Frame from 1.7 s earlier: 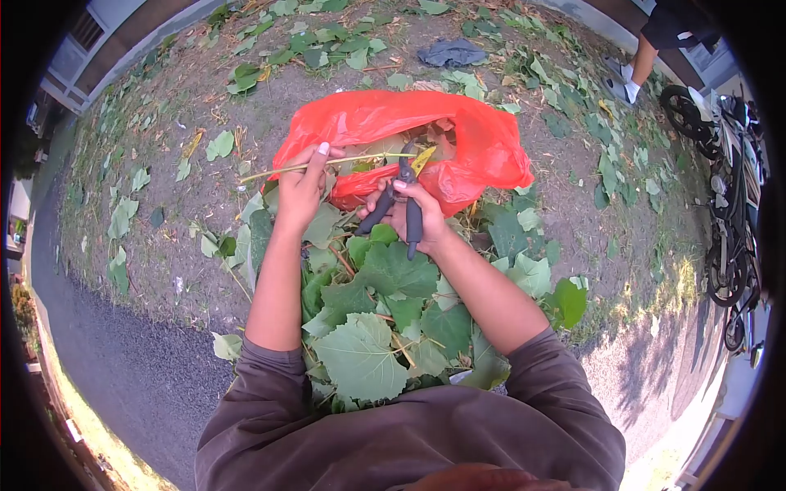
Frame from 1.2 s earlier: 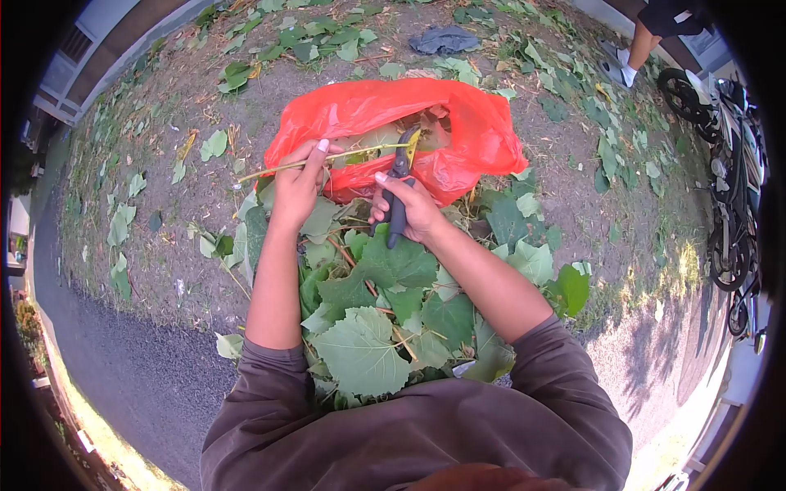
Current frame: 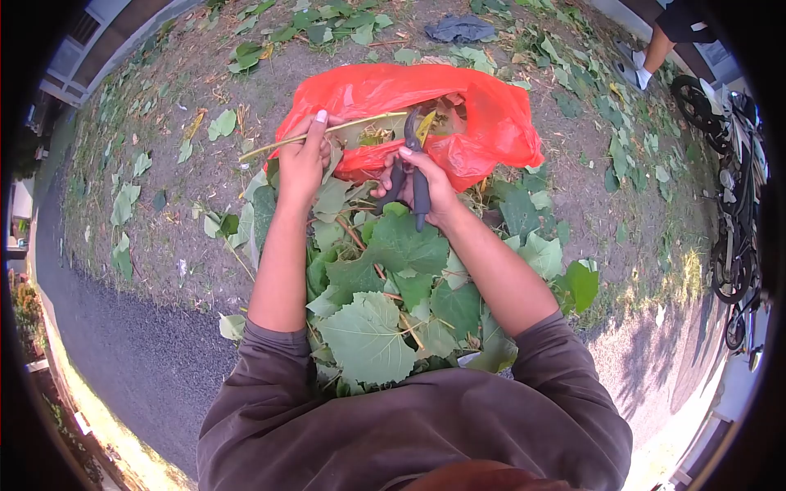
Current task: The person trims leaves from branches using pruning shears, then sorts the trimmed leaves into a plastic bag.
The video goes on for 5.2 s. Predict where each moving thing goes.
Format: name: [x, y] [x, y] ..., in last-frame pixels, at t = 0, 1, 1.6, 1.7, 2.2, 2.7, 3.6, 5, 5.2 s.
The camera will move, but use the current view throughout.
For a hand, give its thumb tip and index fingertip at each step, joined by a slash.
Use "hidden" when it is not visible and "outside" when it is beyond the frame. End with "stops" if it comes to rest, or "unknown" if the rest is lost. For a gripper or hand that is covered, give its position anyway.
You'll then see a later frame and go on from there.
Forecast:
thin green plant stem: [322, 131] [335, 137] [338, 143] [338, 141] [336, 143] [339, 143] [345, 144] [351, 148] [351, 154]
left hand: [322, 114]/[340, 123] [340, 121]/[355, 131] [351, 131]/[362, 139] [353, 130]/[363, 137] [351, 129]/[364, 136] [356, 132]/[366, 139] [367, 136]/[377, 141] [373, 145]/[372, 138] [379, 150]/[380, 146]

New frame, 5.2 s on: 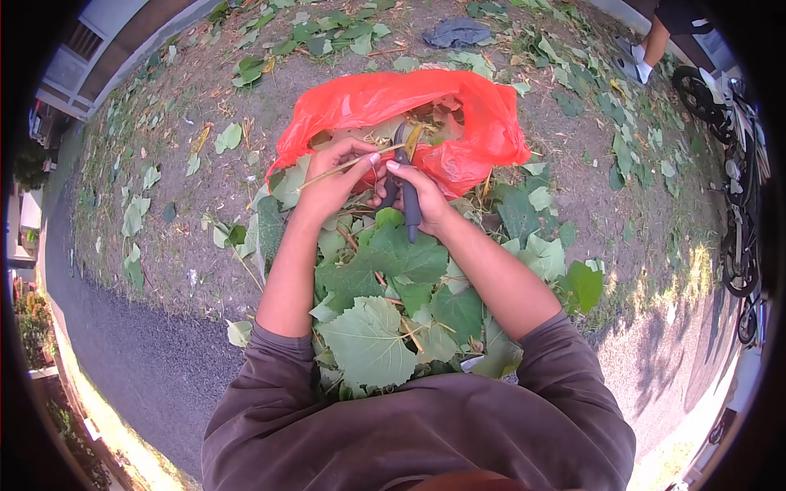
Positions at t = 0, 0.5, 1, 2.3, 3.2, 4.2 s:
thin green plant stem: [349, 163] [342, 143] [346, 151] [347, 145] [336, 136] [342, 139]
left hand: [375, 159]/[376, 154] [361, 146]/[362, 137] [368, 151]/[370, 150] [365, 146]/[372, 143] [353, 136]/[359, 141] [364, 142]/[365, 140]
right hand: [392, 162]/[381, 176] [388, 168]/[379, 176] [390, 166]/[376, 173] [380, 173]/[378, 188] stops

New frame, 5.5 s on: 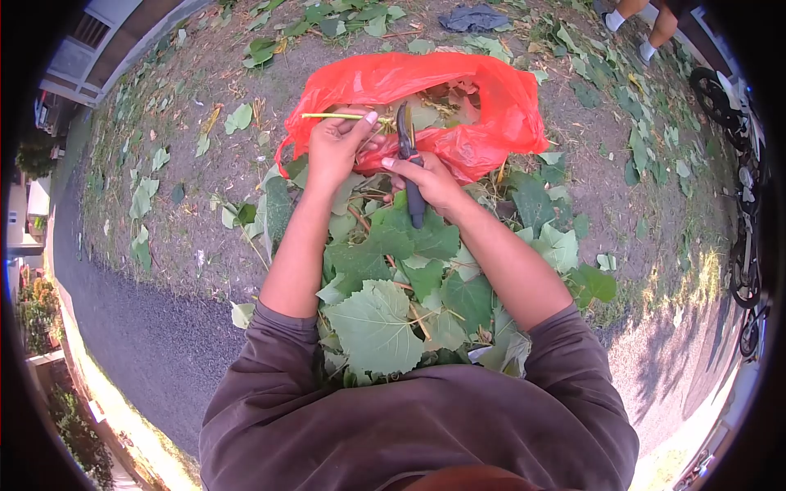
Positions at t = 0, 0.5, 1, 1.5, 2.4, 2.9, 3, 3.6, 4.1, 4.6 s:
thin green plant stem: [349, 117] [353, 120] [346, 115] [366, 138] [382, 154] [382, 160] [381, 159] [372, 144] [368, 130] [333, 108]
left hand: [373, 119]/[373, 118] [383, 127]/[381, 125] [369, 116]/[369, 111] [385, 134]/[386, 122] [392, 150]/[405, 132] [393, 155]/[405, 143] [391, 156]/[404, 143] [389, 141]/[398, 127] [382, 134]/[385, 119] [345, 108]/[346, 102]
right hand: [387, 160]/[391, 178] [383, 169]/[387, 183] [386, 161]/[384, 181] [385, 164]/[381, 178] [402, 155]/[386, 162] [398, 154]/[387, 167] [397, 153]/[386, 170] [394, 151]/[386, 169] [393, 153]/[381, 169] [387, 161]/[382, 177]

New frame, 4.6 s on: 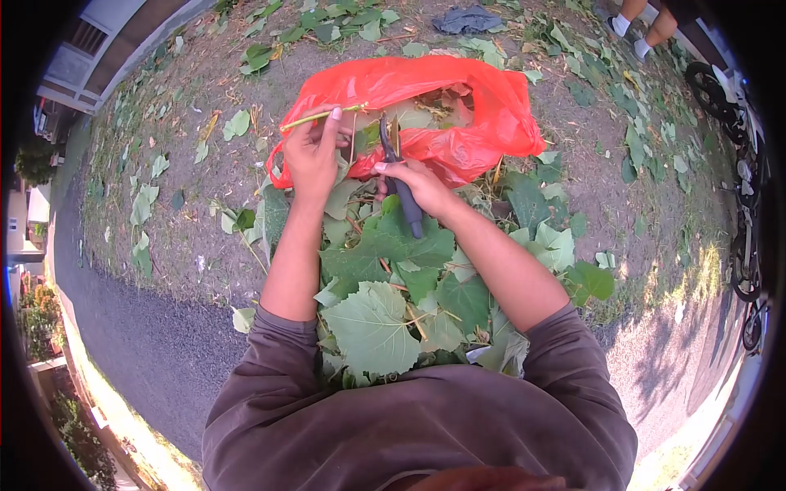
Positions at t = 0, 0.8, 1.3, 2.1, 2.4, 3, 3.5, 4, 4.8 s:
thin green plant stem: [327, 114] [356, 124] [357, 125] [356, 122] [350, 120] [346, 115] [381, 138] [378, 136] [370, 128]
left hand: [338, 114]/[340, 107] [367, 126]/[368, 128] [365, 126]/[370, 130] [367, 127]/[366, 123] [362, 123]/[364, 122] [342, 116]/[347, 105] [377, 144]/[379, 138] [380, 146]/[381, 146] [366, 133]/[368, 152]

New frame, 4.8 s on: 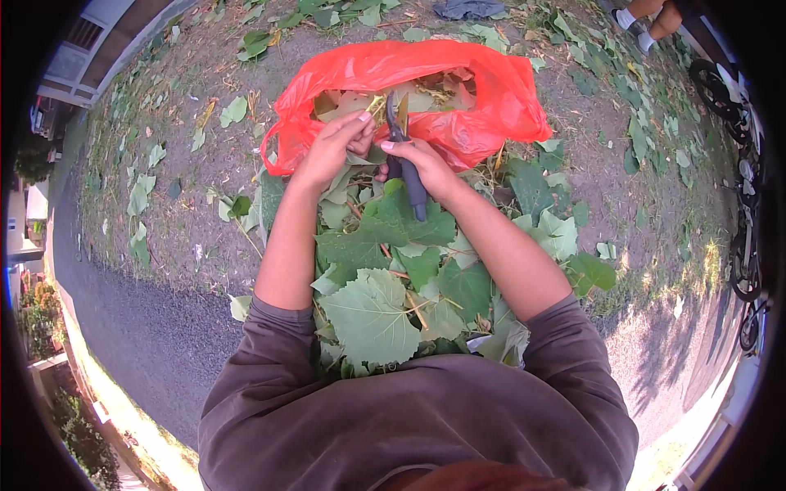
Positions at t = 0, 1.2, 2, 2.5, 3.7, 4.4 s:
thin green plant stem: [370, 110] [375, 123] [378, 124] [379, 124] [379, 122] [373, 106]
left hand: [365, 116]/[367, 135] [365, 120]/[371, 134] [371, 125]/[375, 138] [374, 129]/[386, 127] [374, 124]/[378, 120] [363, 117]/[368, 106]

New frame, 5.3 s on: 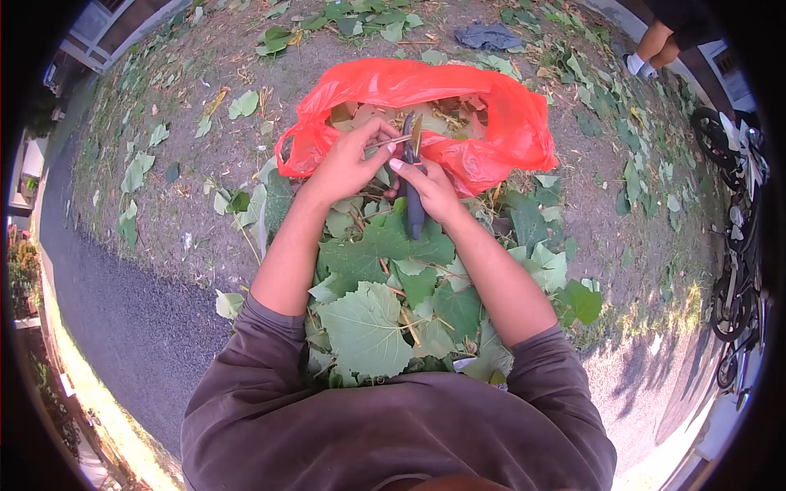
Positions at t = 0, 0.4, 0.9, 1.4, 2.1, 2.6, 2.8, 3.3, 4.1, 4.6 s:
left hand: [394, 148]/[397, 138] [389, 139]/[387, 133] [385, 141]/[389, 134] [388, 140]/[391, 133] [388, 135]/[393, 131] [389, 145]/[394, 142] [387, 138]/[392, 133] [393, 140]/[393, 136] [389, 135]/[391, 130] [387, 129]/[386, 123]
right hand: [396, 162]/[391, 169] [395, 167]/[394, 176] [395, 166]/[388, 167] [391, 175]/[389, 175] [391, 172]/[387, 168] [387, 179]/[390, 171] [387, 182]/[390, 176] [388, 176]/[385, 171] [392, 165]/[393, 169] [398, 165]/[389, 169]

